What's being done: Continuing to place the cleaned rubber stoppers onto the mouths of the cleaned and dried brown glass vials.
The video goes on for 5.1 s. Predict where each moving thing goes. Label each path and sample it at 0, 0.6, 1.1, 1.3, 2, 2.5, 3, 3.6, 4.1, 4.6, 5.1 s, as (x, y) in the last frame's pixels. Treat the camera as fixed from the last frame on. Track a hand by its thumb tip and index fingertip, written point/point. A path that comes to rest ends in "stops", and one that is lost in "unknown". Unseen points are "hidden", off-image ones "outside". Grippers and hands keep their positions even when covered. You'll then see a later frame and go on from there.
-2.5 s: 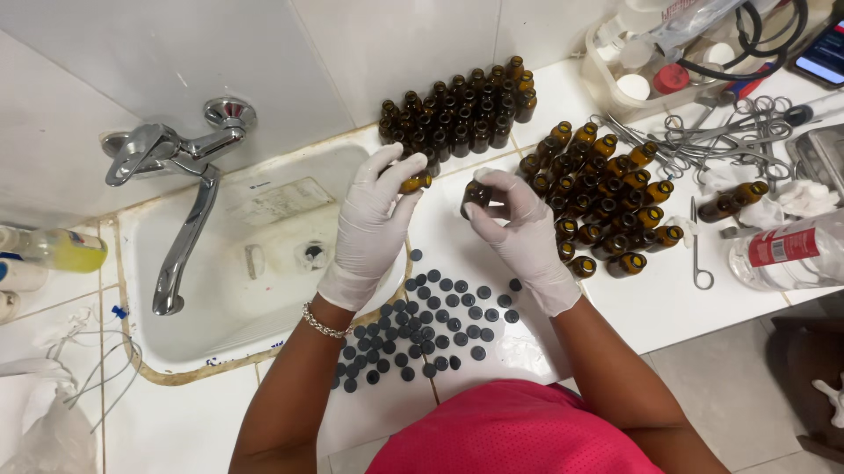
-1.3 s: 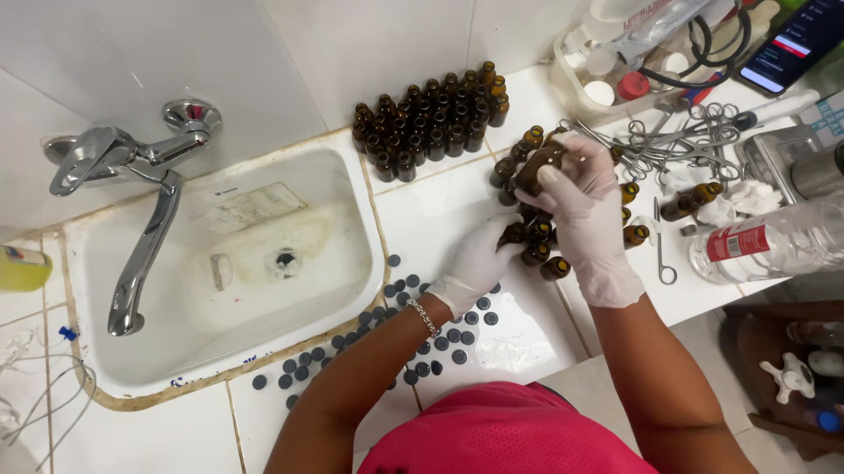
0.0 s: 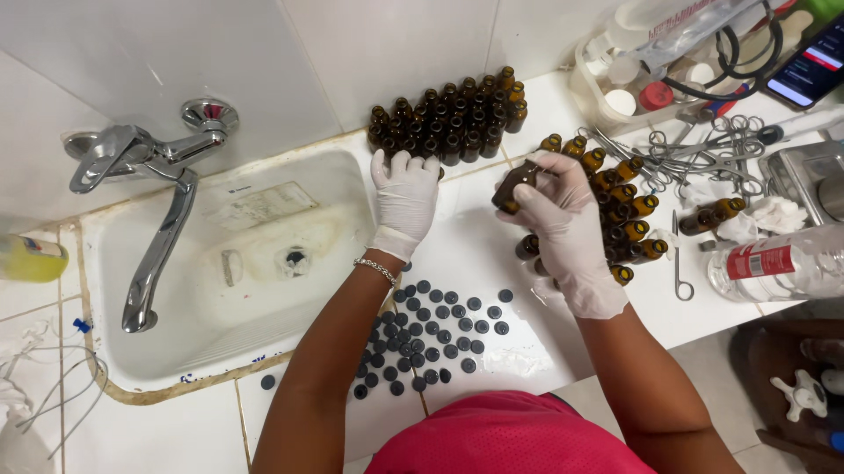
brown glass vial: (516, 187) (494, 186) (479, 203) (480, 194) (483, 198) (475, 201) (506, 184) (538, 166) (626, 159) (704, 213) (662, 233)
brown glass vial: (430, 166) (443, 206) (447, 224) (446, 226) (449, 233) (447, 230) (439, 232) (358, 174) (400, 184) (432, 176) (403, 175)
left hand: (427, 179)/(430, 164) (457, 214)/(456, 172) (464, 222)/(458, 185) (464, 226)/(457, 188) (468, 228)/(457, 188) (469, 225)/(460, 187) (467, 220)/(459, 186) (370, 159)/(350, 141) (388, 175)/(391, 156) (411, 162)/(409, 154) (390, 164)/(389, 144)
right hand: (517, 189)/(539, 162) (485, 197)/(510, 161) (479, 199)/(469, 182) (483, 195)/(469, 182) (485, 186)/(464, 184) (478, 188)/(462, 186) (455, 199)/(448, 195) (526, 169)/(561, 124) (615, 164)/(662, 123) (693, 212)/(719, 192) (654, 227)/(664, 221)

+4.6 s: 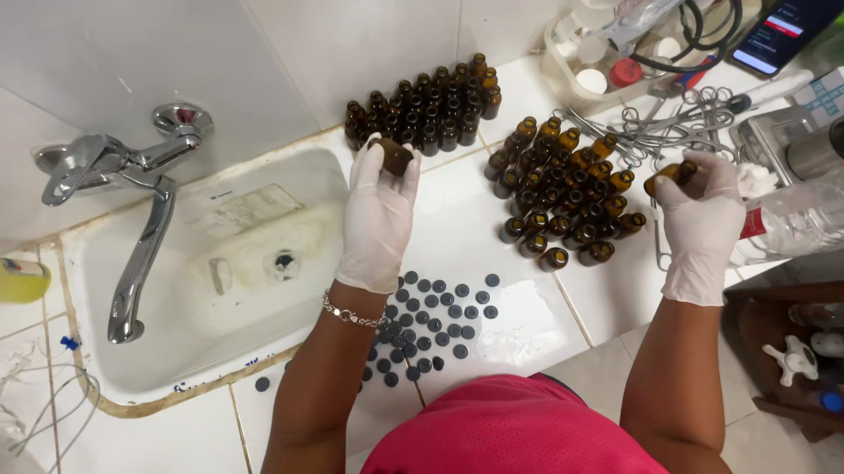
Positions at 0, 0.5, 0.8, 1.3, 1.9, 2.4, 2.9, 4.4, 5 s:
brown glass vial: (670, 178) (635, 202) (625, 198) (605, 186) stops
brown glass vial: (393, 157) (369, 158) (425, 209) (462, 211) (477, 194) (478, 180) (477, 179) (468, 167) (461, 169)
brown glass vial: (373, 167) (373, 167) (373, 167) (373, 167) (373, 164) (417, 182) (438, 196) stops
left hand: (380, 150)/(378, 142) (358, 153)/(357, 135) (419, 204)/(411, 187) (473, 216)/(461, 186) (393, 173)/(365, 162) (432, 190)/(417, 161) (447, 208)/(435, 168) stops
right hand: (663, 180)/(686, 157) (629, 199)/(638, 191) (630, 199)/(645, 180) (462, 240)/(468, 194) (459, 214)/(477, 174) (464, 196)/(480, 166) (475, 182)/(468, 163) (472, 159)/(446, 161) (447, 174)/(437, 175)

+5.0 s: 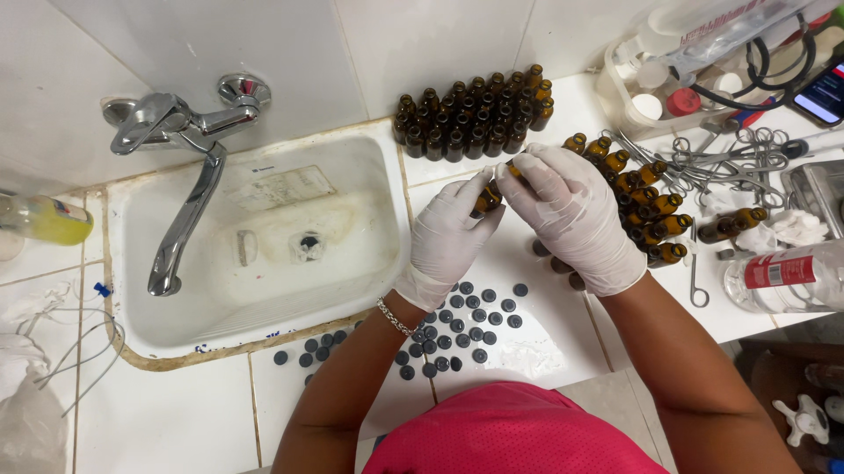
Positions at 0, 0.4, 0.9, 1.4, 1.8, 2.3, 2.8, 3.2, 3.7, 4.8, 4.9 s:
brown glass vial: (522, 171) (532, 173) (659, 164) (706, 275) (669, 282) (660, 273) stops
brown glass vial: (487, 199) (486, 200) (434, 168) (449, 170) (485, 168) (478, 170) (481, 183) (487, 183) (513, 200) (547, 187) (550, 186)
left hand: (500, 209)/(490, 169) (497, 207)/(487, 166) (427, 151)/(433, 148) (436, 156)/(435, 158) (474, 157)/(470, 140) (467, 158)/(459, 148) (481, 170)/(469, 146) (492, 182)/(483, 153) (518, 205)/(522, 179) (424, 155)/(413, 131) (424, 156)/(413, 130)
right hand: (510, 174)/(499, 173) (529, 173)/(532, 154) (639, 178)/(690, 143) (685, 283)/(732, 269) (654, 286)/(676, 272) (667, 267)/(690, 234) (545, 221)/(552, 183) (516, 222)/(529, 181) (497, 222)/(513, 188) (518, 214)/(546, 172) (521, 213)/(549, 171)

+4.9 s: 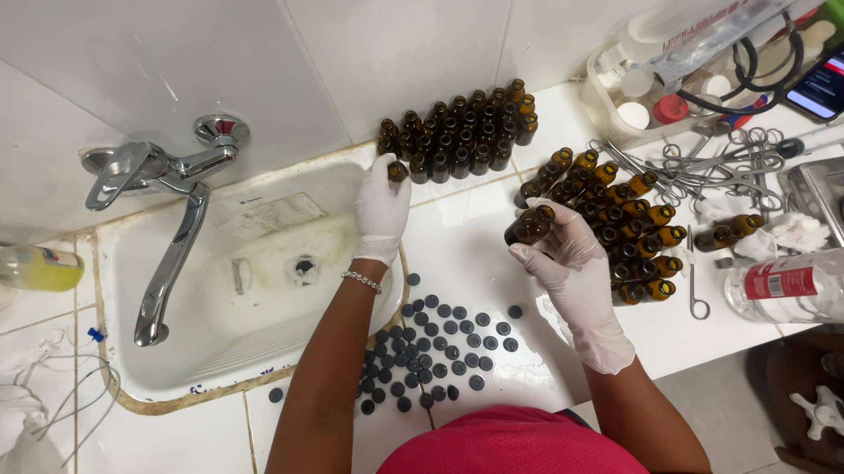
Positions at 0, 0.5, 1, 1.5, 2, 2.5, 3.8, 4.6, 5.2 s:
brown glass vial: (529, 225) (514, 217) (506, 226) (511, 226) (512, 228) (501, 220) (665, 159) (637, 156) hidden
brown glass vial: (397, 172) (456, 232) (466, 247) (464, 253) (464, 254) (461, 247) (357, 202) (447, 227) (394, 193)
left hand: (409, 184)/(395, 159) (466, 245)/(465, 201) (466, 261)/(468, 212) (474, 264)/(467, 216) (475, 264)/(467, 217) (472, 257)/(464, 213) (335, 201)/(355, 178) (438, 225)/(434, 203) (386, 193)/(382, 175)
right hand: (504, 248)/(531, 202) (497, 231)/(513, 198) (503, 220)/(486, 209) (511, 219)/(480, 215) (510, 220)/(477, 217) (513, 217)/(469, 216) (639, 168)/(698, 142) (624, 173)/(626, 157) (643, 163)/(635, 132)

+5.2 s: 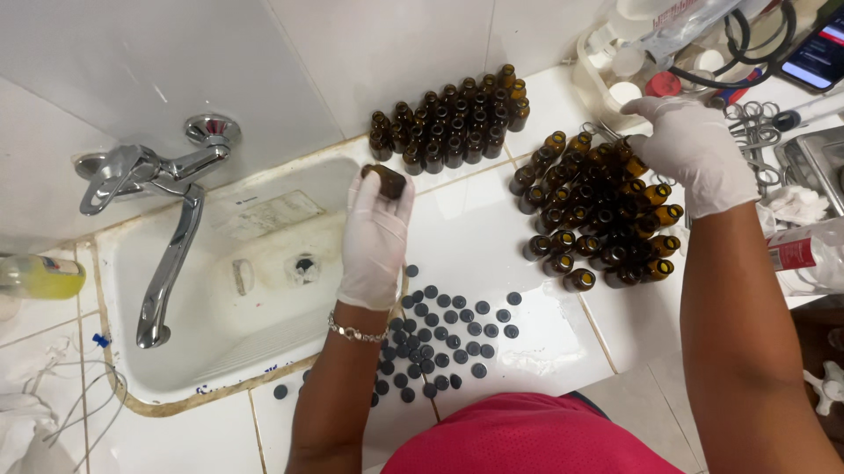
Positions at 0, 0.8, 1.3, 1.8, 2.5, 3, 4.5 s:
brown glass vial: (385, 180) (404, 201) (415, 207) (406, 188) (487, 217) (501, 226) (566, 212)
brown glass vial: (413, 159) (413, 159) (413, 159) (413, 159) (413, 159) (411, 158) (517, 242)
left hand: (376, 180)/(372, 164) (397, 196)/(391, 180) (407, 201)/(401, 183) (402, 178)/(387, 161) (435, 190)/(426, 155) (428, 168)/(408, 151) (532, 259)/(523, 211)
right hand: (637, 140)/(628, 109) (559, 203)/(557, 191) (586, 192)/(567, 181) (491, 243)/(485, 223) (476, 240)/(486, 205) (490, 247)/(497, 217) (545, 224)/(563, 187)

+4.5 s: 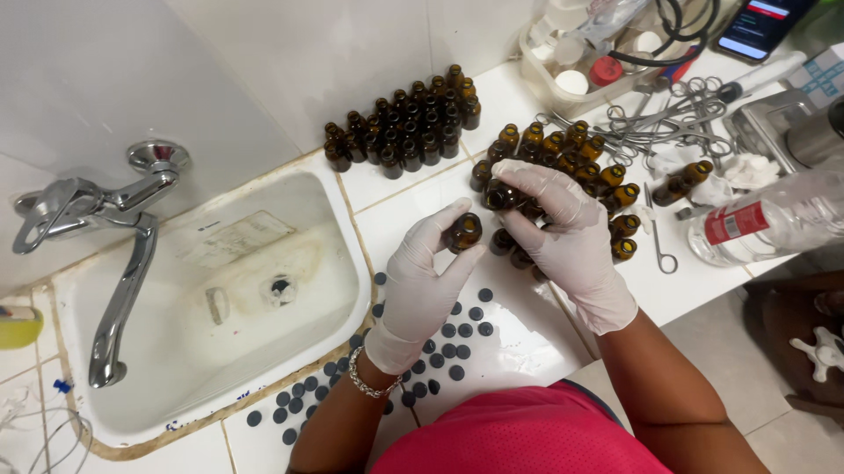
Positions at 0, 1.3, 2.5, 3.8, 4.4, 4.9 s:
brown glass vial: (508, 198) (474, 195) (464, 187) (549, 139) (535, 144) (531, 147)
brown glass vial: (462, 233) (445, 230) (444, 231) (333, 222) (382, 262) (371, 237)
left hand: (480, 248)/(464, 201) (467, 240)/(446, 195) (466, 239)/(448, 197) (312, 228)/(325, 204) (368, 270)/(375, 227) (366, 248)/(370, 209)
right hand: (489, 212)/(500, 172) (491, 181)/(460, 180) (464, 196)/(439, 196) (531, 159)/(560, 111) (518, 164)/(545, 115) (516, 166)/(540, 120)

